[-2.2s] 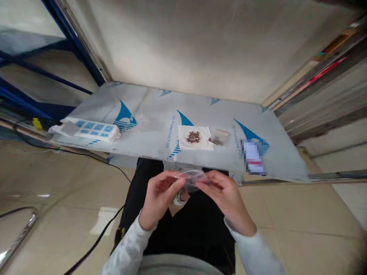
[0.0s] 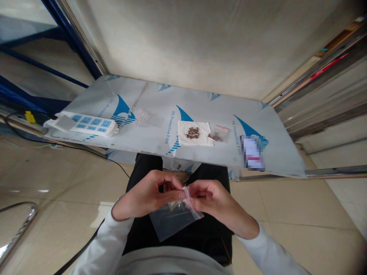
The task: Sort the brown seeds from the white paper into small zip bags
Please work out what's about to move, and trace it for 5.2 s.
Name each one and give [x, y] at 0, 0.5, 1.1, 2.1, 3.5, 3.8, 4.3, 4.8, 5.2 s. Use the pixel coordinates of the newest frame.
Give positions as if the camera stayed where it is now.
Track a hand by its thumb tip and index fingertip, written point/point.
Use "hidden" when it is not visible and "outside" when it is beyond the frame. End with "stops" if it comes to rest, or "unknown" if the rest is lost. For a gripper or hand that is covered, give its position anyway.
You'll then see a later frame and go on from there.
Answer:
small clear zip bag: [175, 214] [187, 187] [179, 174] [183, 155] [180, 155] [179, 156] [183, 161] [180, 156] [182, 156]
left hand: [186, 193]/[183, 196] [195, 194]/[196, 173] [185, 172]/[179, 165] [193, 159]/[188, 150] [189, 155]/[183, 147] [190, 158]/[184, 151] [177, 145]/[181, 147] [172, 144]/[175, 146] [174, 145]/[177, 147]
right hand: [187, 201]/[184, 195] [191, 184]/[191, 179] [201, 140]/[199, 137] [186, 160]/[184, 158] [185, 150]/[182, 147] [182, 160]/[178, 159] [195, 137]/[191, 135] [194, 134]/[193, 134] [192, 137]/[191, 137]

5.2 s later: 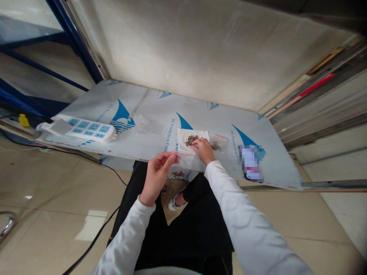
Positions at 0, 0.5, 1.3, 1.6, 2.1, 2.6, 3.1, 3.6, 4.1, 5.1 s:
small clear zip bag: [183, 167] [186, 169] [186, 172] [181, 169] [182, 165] [188, 174] [194, 174] [199, 174] [221, 144] hidden
left hand: [176, 155]/[178, 157] [180, 159]/[182, 159] [179, 163]/[183, 161] [172, 161]/[176, 158] [174, 153]/[176, 153] [186, 161]/[185, 162] [197, 166]/[197, 165] [197, 164]/[200, 165] [172, 144]/[177, 149] [173, 147]/[175, 145]
right hand: [192, 146]/[191, 145] [200, 148]/[199, 146] [199, 147]/[197, 143] [189, 146]/[187, 146] [193, 146]/[187, 149] [195, 163]/[191, 163] [200, 168]/[199, 166] [207, 165]/[202, 165] [225, 136]/[223, 137] [183, 146]/[180, 140]

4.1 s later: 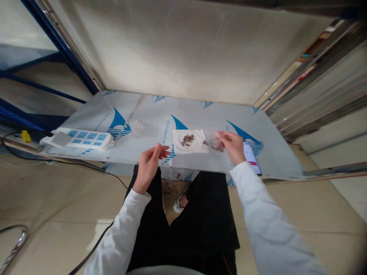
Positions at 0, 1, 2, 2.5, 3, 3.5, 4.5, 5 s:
small clear zip bag: hidden [167, 149] [186, 176] [180, 171] [181, 172] [174, 172] [174, 166] [171, 169]
left hand: [162, 145]/[170, 149] [165, 148]/[167, 146] [191, 183]/[192, 162] [182, 176]/[184, 170] [181, 181]/[179, 166] [181, 170]/[177, 164] [182, 167]/[177, 158] [177, 165]/[171, 160]
right hand: [217, 133]/[217, 134] [174, 146]/[171, 140] [184, 182]/[181, 174] [180, 172]/[177, 180] [180, 177]/[173, 165] [188, 147]/[187, 146] [178, 159]/[178, 156] [188, 142]/[187, 139]

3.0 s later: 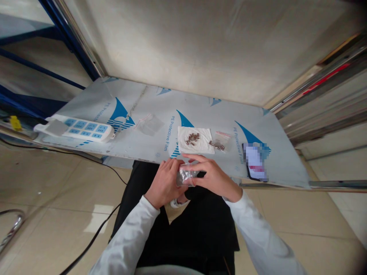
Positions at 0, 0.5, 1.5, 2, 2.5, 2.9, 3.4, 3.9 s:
small clear zip bag: [187, 175] [180, 174] [181, 168] [177, 170] [176, 169] [176, 166] [178, 172] [175, 170]
left hand: [187, 183]/[185, 167] [187, 173]/[183, 165] [189, 169]/[184, 160] [183, 166]/[177, 161] [182, 166]/[176, 161] [184, 165]/[177, 159] [184, 174]/[180, 163] [183, 167]/[176, 160]
right hand: [187, 181]/[180, 167] [195, 147]/[194, 145] [187, 161]/[186, 158] [194, 141]/[193, 137] [195, 139]/[191, 138] [188, 149]/[186, 143] [176, 175]/[169, 175] [198, 138]/[194, 137]

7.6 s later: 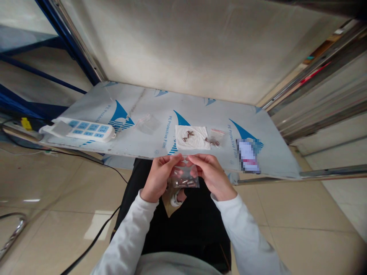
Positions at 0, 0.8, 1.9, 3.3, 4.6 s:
small clear zip bag: [186, 173] [219, 139] [215, 138] stops
small clear zip bag: hidden hidden [148, 140] [172, 165] [176, 160]
left hand: [182, 155]/[184, 160] [160, 139]/[160, 139] [152, 154]/[152, 148] [180, 166]/[176, 157] [183, 160]/[181, 151]
right hand: [189, 155]/[187, 160] [225, 129]/[230, 130] [148, 137]/[152, 136] [192, 139]/[189, 135] [174, 158]/[170, 161]

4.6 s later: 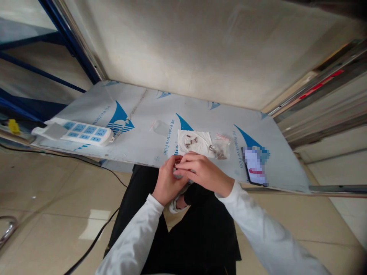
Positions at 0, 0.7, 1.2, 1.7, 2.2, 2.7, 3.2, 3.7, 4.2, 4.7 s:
small clear zip bag: [179, 171] [173, 168] [172, 167] [177, 173] [172, 170] [176, 172] [183, 176] [188, 178] [191, 181] [191, 182]
left hand: [187, 172]/[184, 161] [180, 167]/[177, 158] [179, 167]/[176, 158] [181, 177]/[184, 163] [178, 169]/[175, 160] [186, 175]/[183, 161] [177, 171]/[177, 171] [185, 172]/[184, 174] [191, 171]/[187, 172] [193, 173]/[192, 174]
right hand: [178, 172]/[173, 174] [197, 140]/[194, 139] [194, 137]/[193, 137] [177, 175]/[173, 173] [187, 146]/[188, 147] [180, 174]/[180, 176] [190, 173]/[189, 165] [194, 176]/[191, 173] [196, 171]/[194, 174] [194, 172]/[194, 178]

